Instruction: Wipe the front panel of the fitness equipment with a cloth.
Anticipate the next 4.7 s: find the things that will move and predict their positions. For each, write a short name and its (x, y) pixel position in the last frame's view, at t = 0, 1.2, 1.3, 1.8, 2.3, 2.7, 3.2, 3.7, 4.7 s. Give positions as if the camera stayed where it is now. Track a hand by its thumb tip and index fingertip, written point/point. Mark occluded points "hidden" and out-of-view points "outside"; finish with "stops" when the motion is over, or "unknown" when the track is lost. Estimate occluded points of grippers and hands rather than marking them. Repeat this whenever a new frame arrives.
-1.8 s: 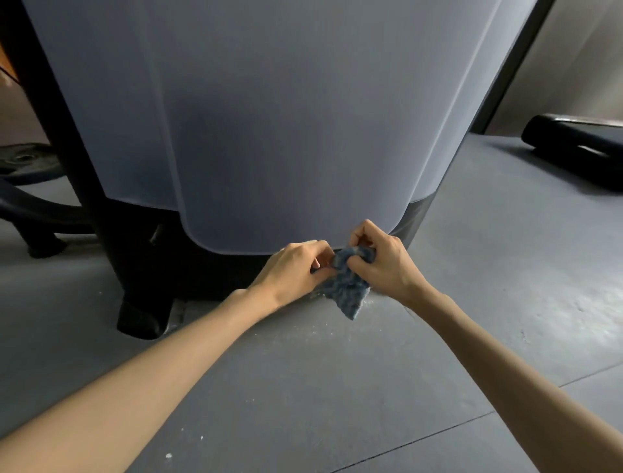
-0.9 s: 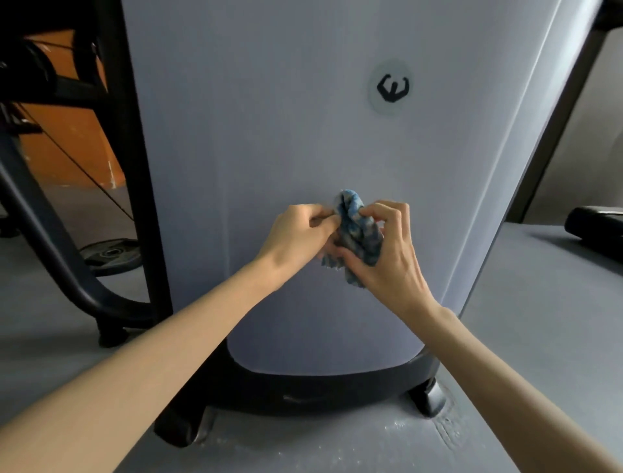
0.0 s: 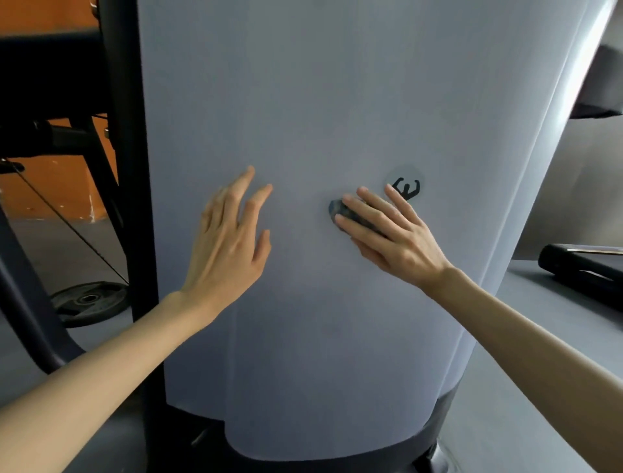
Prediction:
blue-grey patterned cloth: (347, 214) (286, 177) (277, 189) (397, 170) (348, 277) (374, 249) (332, 322) (317, 385) (235, 343)
left hand: (260, 228)/(259, 187) (227, 221)/(234, 172) (227, 221)/(234, 172) (268, 226)/(275, 177) (297, 264)/(312, 219) (298, 265)/(311, 222) (317, 273)/(310, 223) (319, 274)/(313, 224) (216, 298)/(218, 259)
right hand: (357, 225)/(342, 207) (305, 199)/(283, 181) (299, 215)/(275, 197) (406, 227)/(404, 170) (372, 293)/(342, 280) (394, 263)/(372, 246) (358, 330)/(327, 327) (330, 390)/(309, 393) (260, 357)/(237, 347)

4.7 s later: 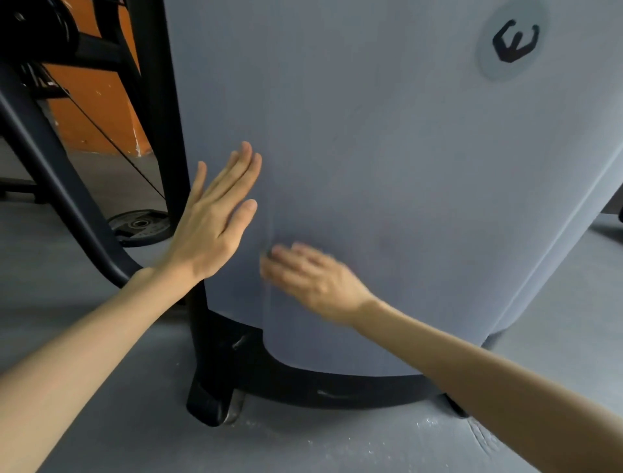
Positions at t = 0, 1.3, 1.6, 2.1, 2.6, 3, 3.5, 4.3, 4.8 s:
blue-grey patterned cloth: (272, 255) (489, 146) (536, 203) (544, 192) (527, 202) (490, 325) (453, 347) (464, 228) (430, 304)
left hand: (250, 194)/(252, 152) (376, 215)/(405, 162) (387, 221)/(409, 171) (391, 225)/(410, 171) (391, 228)/(408, 170) (392, 228)/(407, 174) (389, 259)/(393, 214) (383, 272)/(385, 233) (375, 297)/(376, 259)
right hand: (298, 271)/(274, 258) (475, 191)/(510, 134) (525, 227)/(563, 193) (534, 212)/(576, 181) (514, 219)/(555, 196) (478, 322)/(490, 322) (454, 353)/(463, 347) (466, 276)/(474, 220) (421, 349)/(442, 298)

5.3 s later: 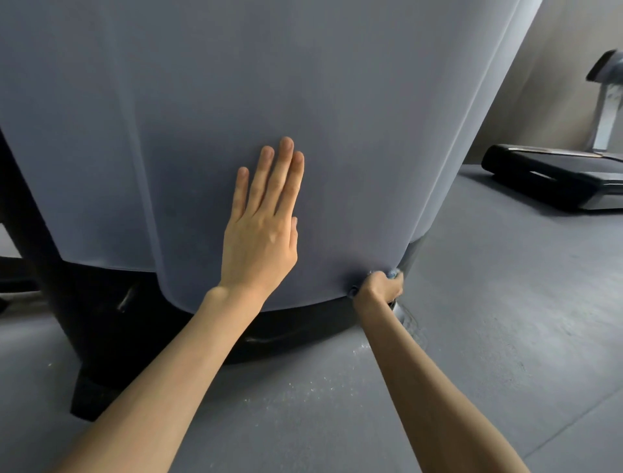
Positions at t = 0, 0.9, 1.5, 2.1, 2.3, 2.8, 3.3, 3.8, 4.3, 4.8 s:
blue-grey patterned cloth: (384, 276) (318, 223) (287, 239) (194, 228) (198, 292) (198, 244) outside outside outside outside
left hand: (289, 210)/(290, 149) (235, 240)/(223, 167) (204, 239)/(189, 174) (146, 233)/(119, 185) (137, 235)/(116, 187) (137, 226)/(113, 180) outside outside outside outside
right hand: (373, 281)/(384, 269) (344, 245)/(305, 231) (291, 260)/(257, 256) (222, 255)/(188, 241) (226, 299)/(199, 301) (224, 257)/(189, 259) outside outside outside outside

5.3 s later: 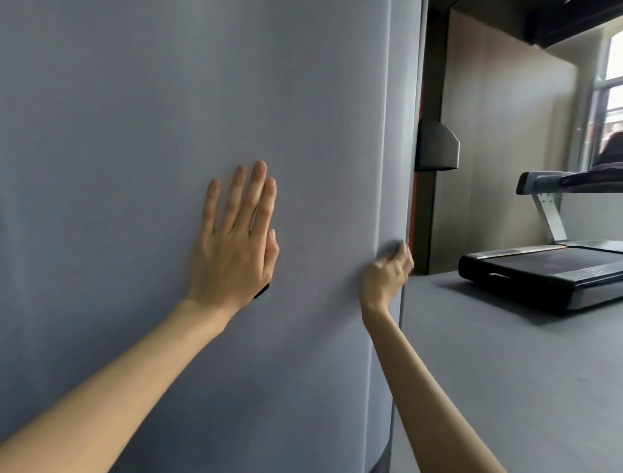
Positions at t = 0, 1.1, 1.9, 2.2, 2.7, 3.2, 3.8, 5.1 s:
blue-grey patterned cloth: (393, 251) (391, 330) (387, 417) (387, 373) (389, 386) (346, 328) (254, 313) (380, 310)
left hand: (265, 220)/(261, 172) (318, 353)/(318, 312) (319, 357)/(322, 317) (319, 356)/(323, 317) (320, 358)/(323, 318) (286, 348)/(300, 299) (208, 300)/(210, 254) (210, 303)/(210, 259)
right hand: (391, 258)/(402, 241) (390, 336)/(403, 322) (381, 423)/(395, 410) (384, 383)/(398, 366) (383, 395)/(395, 378) (337, 342)/(354, 310) (283, 319)/(264, 298) (376, 314)/(390, 302)

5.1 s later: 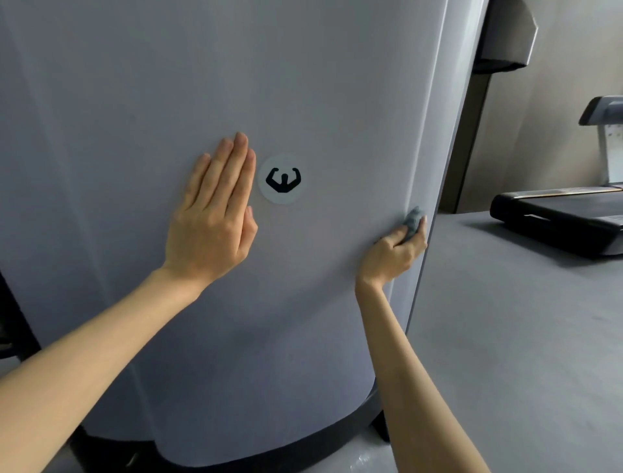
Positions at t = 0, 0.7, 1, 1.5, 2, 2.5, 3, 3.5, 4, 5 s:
blue-grey patterned cloth: (412, 222) (404, 265) (291, 311) (383, 268) (381, 306) (372, 330) (314, 375) (362, 367) (375, 325) outside
left hand: (241, 194)/(240, 144) (255, 268)/(251, 227) (255, 270)/(249, 229) (255, 269)/(249, 229) (255, 270)/(250, 230) (255, 268)/(249, 229) (254, 269)/(251, 230) (260, 307)/(254, 270) (261, 308)/(254, 274) outside
right hand: (407, 225)/(423, 216) (399, 278)/(417, 260) (298, 333)/(295, 305) (373, 285)/(396, 265) (368, 310)/(394, 306) (360, 339)/(385, 330) (310, 386)/(281, 384) (352, 375)/(372, 363) (366, 336)/(388, 318) outside

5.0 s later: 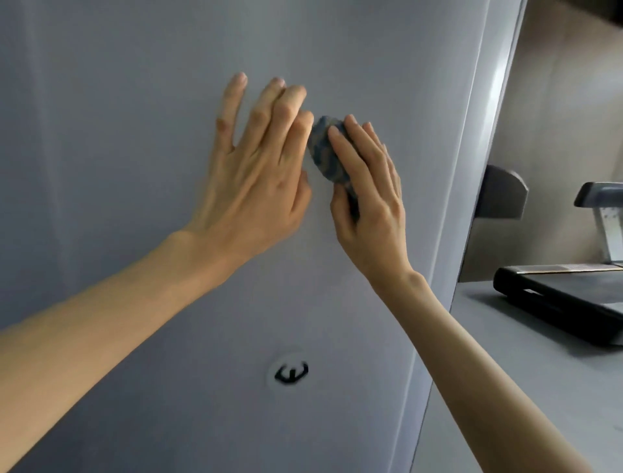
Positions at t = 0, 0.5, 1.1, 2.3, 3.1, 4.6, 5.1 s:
blue-grey patterned cloth: (331, 154) outside outside (343, 94) outside (506, 5) (465, 203)
left hand: (287, 157)/(287, 112) outside outside outside outside (431, 27)/outside (427, 39)/outside
right hand: (346, 183)/(345, 139) outside outside (376, 107)/(347, 89) (456, 29)/outside (524, 24)/(511, 2) (491, 235)/(471, 202)

